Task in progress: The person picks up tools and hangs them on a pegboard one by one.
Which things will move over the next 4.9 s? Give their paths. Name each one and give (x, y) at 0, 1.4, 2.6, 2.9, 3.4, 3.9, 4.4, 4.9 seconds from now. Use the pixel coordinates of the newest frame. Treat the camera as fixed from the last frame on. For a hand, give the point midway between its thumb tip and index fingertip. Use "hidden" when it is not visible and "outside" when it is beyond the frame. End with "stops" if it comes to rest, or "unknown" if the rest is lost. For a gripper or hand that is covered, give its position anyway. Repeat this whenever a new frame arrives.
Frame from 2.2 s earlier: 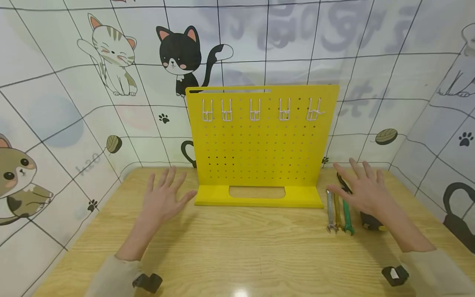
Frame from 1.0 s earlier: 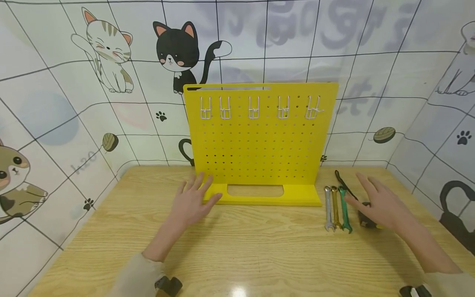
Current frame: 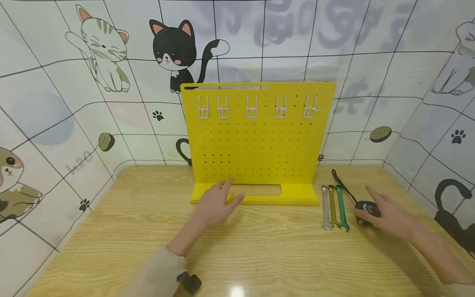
black tape measure with strap: (367, 213) (369, 216) (368, 226) (367, 229) (367, 233) (366, 236) (363, 229) (355, 220)
left hand: (241, 187) (293, 193) (338, 206) (348, 209) (353, 213) (352, 208) (349, 194) (342, 177)
right hand: (364, 197) (365, 217) (366, 226) (366, 228) (367, 233) (366, 234) (361, 228) (354, 219)

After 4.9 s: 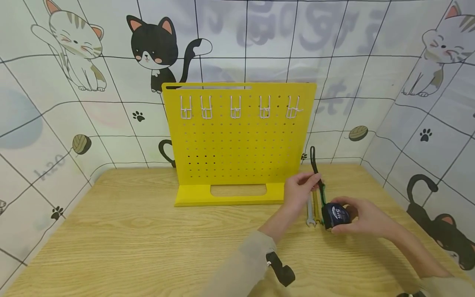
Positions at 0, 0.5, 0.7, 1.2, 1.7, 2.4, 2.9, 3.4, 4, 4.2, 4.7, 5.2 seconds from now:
black tape measure with strap: (336, 216) (321, 204) (315, 200) (305, 187) (301, 177) (299, 172) (295, 171) (293, 171) (289, 171) (287, 171) stops
left hand: (324, 175) (310, 163) (308, 160) (307, 149) (309, 139) (309, 134) (302, 135) (296, 133) (292, 135) (292, 136) (292, 139) (292, 140)
right hand: (335, 215) (320, 204) (314, 199) (305, 186) (301, 176) (300, 171) (296, 171) (294, 170) stops

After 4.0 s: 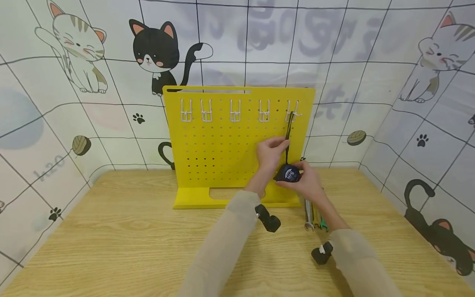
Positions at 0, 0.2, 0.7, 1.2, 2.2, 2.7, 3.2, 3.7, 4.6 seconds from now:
green wrench: (323, 220) (323, 220) (323, 220) (323, 220) (323, 220) (323, 220) (323, 220) (323, 220) (321, 208)
left hand: (291, 139) (291, 139) (291, 143) (291, 144) (282, 166) (286, 179) (291, 187) (295, 192) (310, 200)
right hand: (289, 175) (289, 176) (290, 174) (291, 173) (302, 177) (310, 185) (320, 195) (326, 212) (333, 229)

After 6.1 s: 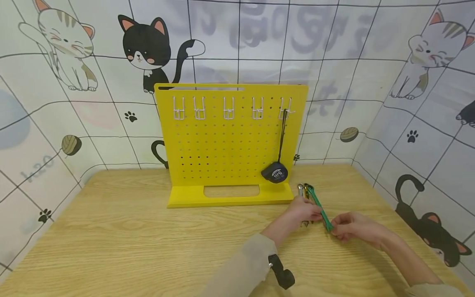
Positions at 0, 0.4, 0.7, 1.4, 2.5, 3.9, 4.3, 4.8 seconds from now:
green wrench: (319, 207) (316, 203) (310, 195) (302, 186) (275, 164) (258, 139) (257, 137) (256, 134)
left hand: (325, 209) (322, 203) (317, 197) (310, 188) (282, 168) (264, 142) (262, 140) (260, 139)
right hand: (334, 231) (329, 229) (322, 223) (306, 213) (277, 192) (259, 163) (257, 160) (255, 157)

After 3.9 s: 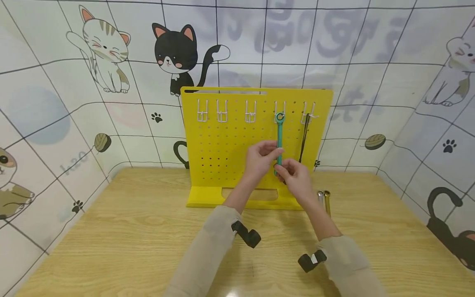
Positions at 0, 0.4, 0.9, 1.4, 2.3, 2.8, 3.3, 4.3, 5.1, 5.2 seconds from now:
left hand: (285, 146) (283, 145) (281, 144) (281, 144) (273, 148) (272, 155) (269, 171) (279, 196) (293, 201) (296, 202)
right hand: (279, 167) (276, 164) (275, 162) (279, 160) (281, 160) (287, 164) (296, 178) (330, 207) (334, 225) (334, 225)

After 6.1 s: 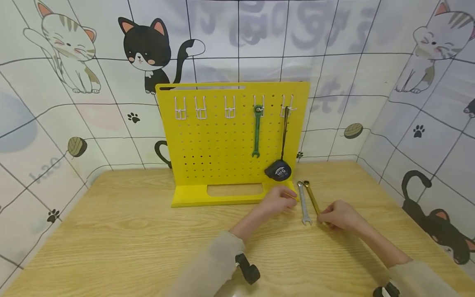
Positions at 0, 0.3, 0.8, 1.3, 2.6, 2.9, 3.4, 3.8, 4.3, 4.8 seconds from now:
gold wrench: (313, 201) (315, 201) (316, 205) (317, 206) (301, 184) (293, 180) (277, 173) (264, 167) (249, 161) (235, 149)
left hand: (300, 201) (307, 204) (313, 201) (317, 204) (309, 181) (301, 177) (287, 170) (273, 165) (260, 159) (248, 148)
right hand: (325, 223) (327, 225) (325, 224) (323, 226) (305, 211) (298, 207) (282, 200) (270, 195) (257, 188) (245, 177)

